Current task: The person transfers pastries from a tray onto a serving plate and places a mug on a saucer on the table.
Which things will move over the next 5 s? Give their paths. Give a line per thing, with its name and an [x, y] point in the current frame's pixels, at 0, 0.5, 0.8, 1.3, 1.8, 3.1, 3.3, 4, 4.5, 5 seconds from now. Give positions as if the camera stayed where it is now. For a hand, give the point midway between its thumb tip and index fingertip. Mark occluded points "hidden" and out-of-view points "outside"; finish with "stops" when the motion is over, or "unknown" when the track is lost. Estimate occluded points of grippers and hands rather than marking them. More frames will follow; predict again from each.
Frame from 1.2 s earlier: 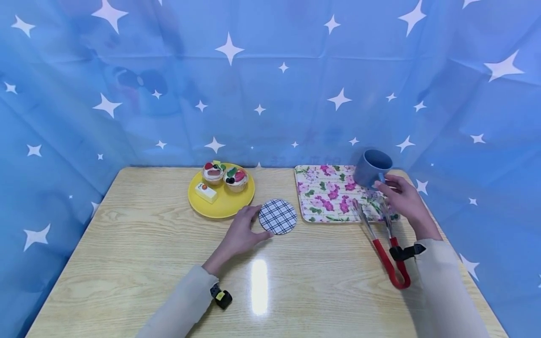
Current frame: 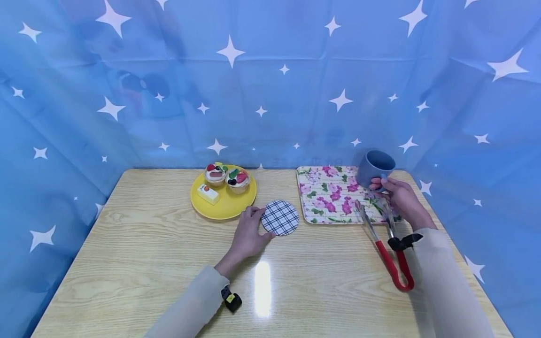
blue mug: [375, 169] [375, 169] [375, 169] [375, 168] [376, 166] [358, 165] [354, 166] [340, 174] [331, 176] [322, 180]
right hand: [384, 182] [387, 181] [387, 179] [388, 178] [390, 178] [372, 180] [369, 182] [357, 190] [348, 194] [339, 199]

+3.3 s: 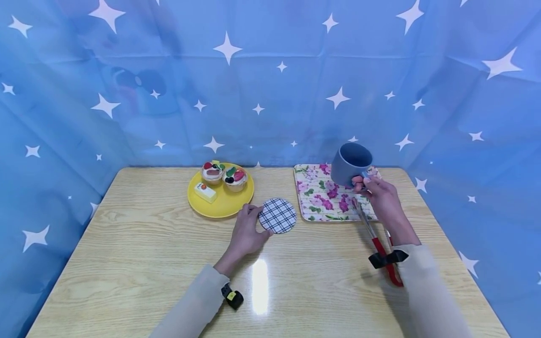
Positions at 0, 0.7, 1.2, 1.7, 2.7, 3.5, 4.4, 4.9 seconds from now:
blue mug: [351, 164] [337, 171] [329, 174] [320, 178] [297, 188] [285, 196] [281, 203] [281, 204]
right hand: [366, 179] [354, 187] [345, 192] [336, 197] [315, 207] [303, 215] [296, 225] [296, 227]

